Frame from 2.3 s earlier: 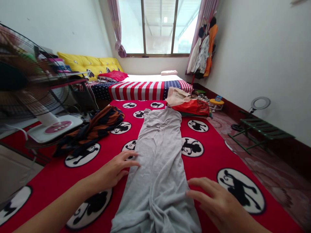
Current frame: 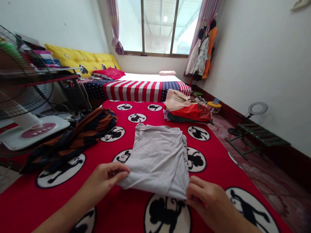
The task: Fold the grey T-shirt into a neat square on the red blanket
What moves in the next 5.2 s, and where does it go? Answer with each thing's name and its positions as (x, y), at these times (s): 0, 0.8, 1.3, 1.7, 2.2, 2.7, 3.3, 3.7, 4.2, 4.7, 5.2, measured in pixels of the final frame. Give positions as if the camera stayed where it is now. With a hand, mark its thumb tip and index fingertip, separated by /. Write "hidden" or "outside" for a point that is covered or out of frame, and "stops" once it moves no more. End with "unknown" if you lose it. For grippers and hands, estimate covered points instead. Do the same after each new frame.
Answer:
grey T-shirt: (157, 159) (160, 162) (160, 162) (161, 163) (157, 164) (157, 166) (157, 165) (160, 164) (159, 161) (156, 159) (155, 158)
left hand: (130, 174)/(130, 174) (149, 154)/(154, 153) (164, 145)/(163, 134) (159, 142)/(161, 134) (180, 137)/(177, 132) (174, 136)/(176, 135) (174, 129)/(177, 126) (160, 146)/(163, 139) (159, 145)/(164, 143) (140, 132)/(142, 130) (145, 120)/(146, 121)
right hand: (189, 196)/(191, 202) (188, 178)/(187, 180) (185, 178)/(185, 182) (184, 171)/(184, 172) (183, 171)/(183, 173) (183, 172)/(183, 174) (185, 172)/(185, 175) (185, 171)/(186, 175) (156, 143)/(159, 133) (167, 138)/(165, 137) (167, 138)/(164, 138)

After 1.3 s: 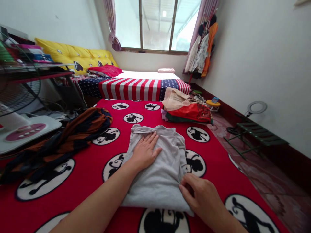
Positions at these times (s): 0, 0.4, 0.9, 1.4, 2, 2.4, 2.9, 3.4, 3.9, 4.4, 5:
grey T-shirt: (157, 167) (158, 168) (154, 168) (154, 171) (154, 170) (157, 168) (156, 166) (153, 163) (152, 162) (156, 163) (154, 167)
left hand: (161, 148)/(161, 136) (156, 146)/(159, 136) (178, 139)/(176, 134) (172, 139)/(174, 138) (172, 131)/(176, 127) (157, 150)/(161, 142) (156, 149)/(162, 147) (136, 134)/(139, 131) (141, 121)/(142, 122) (156, 139)/(160, 136) (153, 144)/(154, 134)
right hand: (183, 186)/(183, 190) (183, 178)/(183, 179) (182, 178)/(182, 180) (182, 178)/(182, 181) (184, 179)/(184, 183) (184, 177)/(185, 182) (152, 147)/(157, 136) (165, 142)/(162, 140) (164, 142)/(161, 141) (163, 142)/(162, 140) (177, 139)/(176, 139)

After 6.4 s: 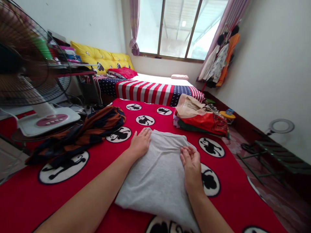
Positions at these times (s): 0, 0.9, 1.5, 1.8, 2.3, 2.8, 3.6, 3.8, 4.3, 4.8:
left hand: (152, 139)/(155, 133) (163, 152)/(161, 136) unknown
right hand: (184, 150)/(187, 147) (166, 169)/(161, 162) (172, 199)/(176, 207) (173, 186)/(168, 181) (180, 159)/(183, 163) (195, 148)/(195, 145) (191, 149)/(188, 141) (189, 152)/(189, 144) (176, 154)/(176, 147) (181, 153)/(187, 144)

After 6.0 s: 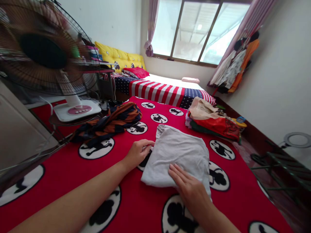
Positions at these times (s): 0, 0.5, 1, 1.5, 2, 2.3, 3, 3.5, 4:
grey T-shirt: (179, 159) (185, 161) (191, 163) (191, 167) (190, 167) (188, 165) (188, 166) (188, 166) (183, 163)
left hand: (152, 145)/(156, 145) (135, 131)/(137, 128) (132, 130)/(135, 128) (170, 181)/(176, 174) (167, 177)/(167, 183) (155, 168)/(155, 176) (189, 165)/(187, 149) (189, 167)/(193, 157) (220, 185)/(227, 186)

